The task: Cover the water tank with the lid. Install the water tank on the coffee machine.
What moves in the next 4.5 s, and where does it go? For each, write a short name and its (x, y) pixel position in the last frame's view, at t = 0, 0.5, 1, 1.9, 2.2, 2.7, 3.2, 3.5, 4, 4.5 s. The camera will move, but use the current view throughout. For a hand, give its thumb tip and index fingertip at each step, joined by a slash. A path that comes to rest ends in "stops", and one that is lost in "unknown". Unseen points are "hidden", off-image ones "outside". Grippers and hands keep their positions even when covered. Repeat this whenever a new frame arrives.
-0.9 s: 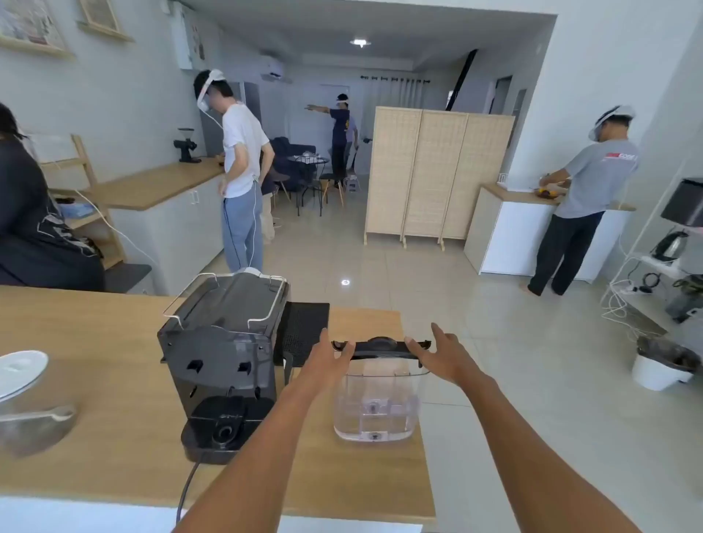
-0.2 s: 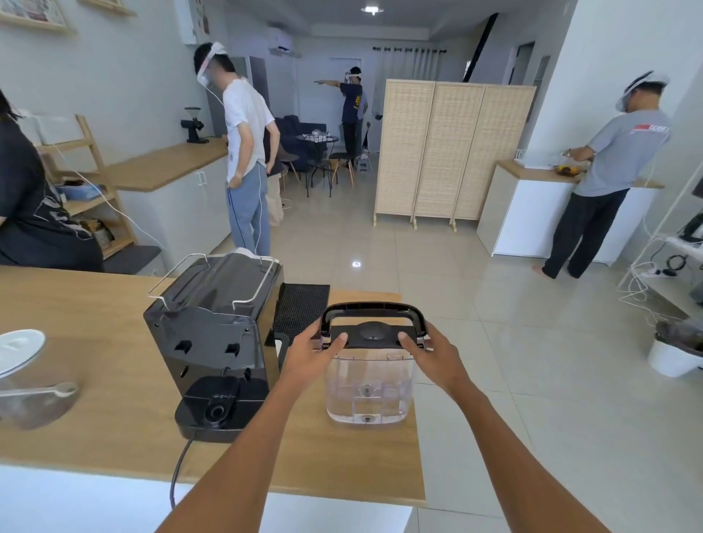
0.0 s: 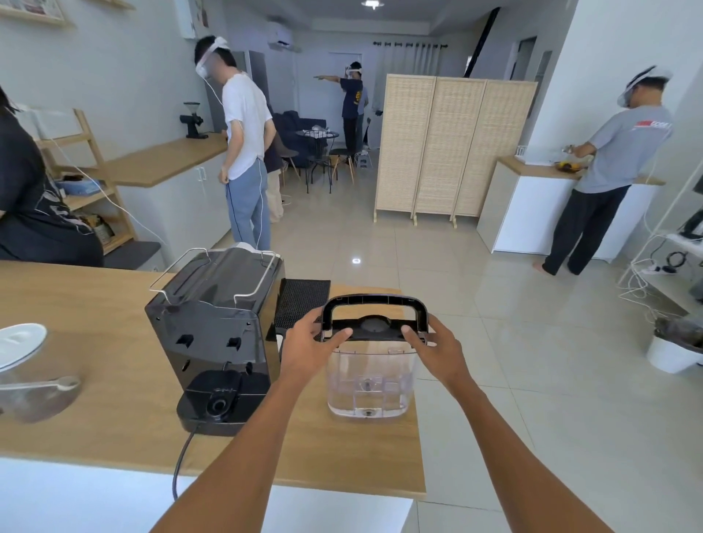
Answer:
clear water tank with black lid: (371, 367) (371, 367) (371, 370) (370, 367) (355, 371) (250, 363) (172, 339) (175, 336) (185, 352) (185, 353)
left hand: (350, 329)/(331, 312) (332, 299)/(330, 325) (332, 317)/(343, 325) (352, 362)/(325, 311) (334, 375)/(304, 318) (215, 372)/(176, 311) (147, 339)/(113, 288) (146, 333)/(121, 286) (157, 353)/(137, 309) (151, 348)/(130, 305)
right hand: (405, 326)/(411, 314) (418, 300)/(409, 310) (413, 319)/(416, 311) (392, 377)/(413, 319) (380, 384)/(401, 319) (273, 381)/(313, 299) (194, 348)/(243, 284) (207, 344)/(242, 286) (201, 362)/(248, 312) (214, 365)/(251, 313)

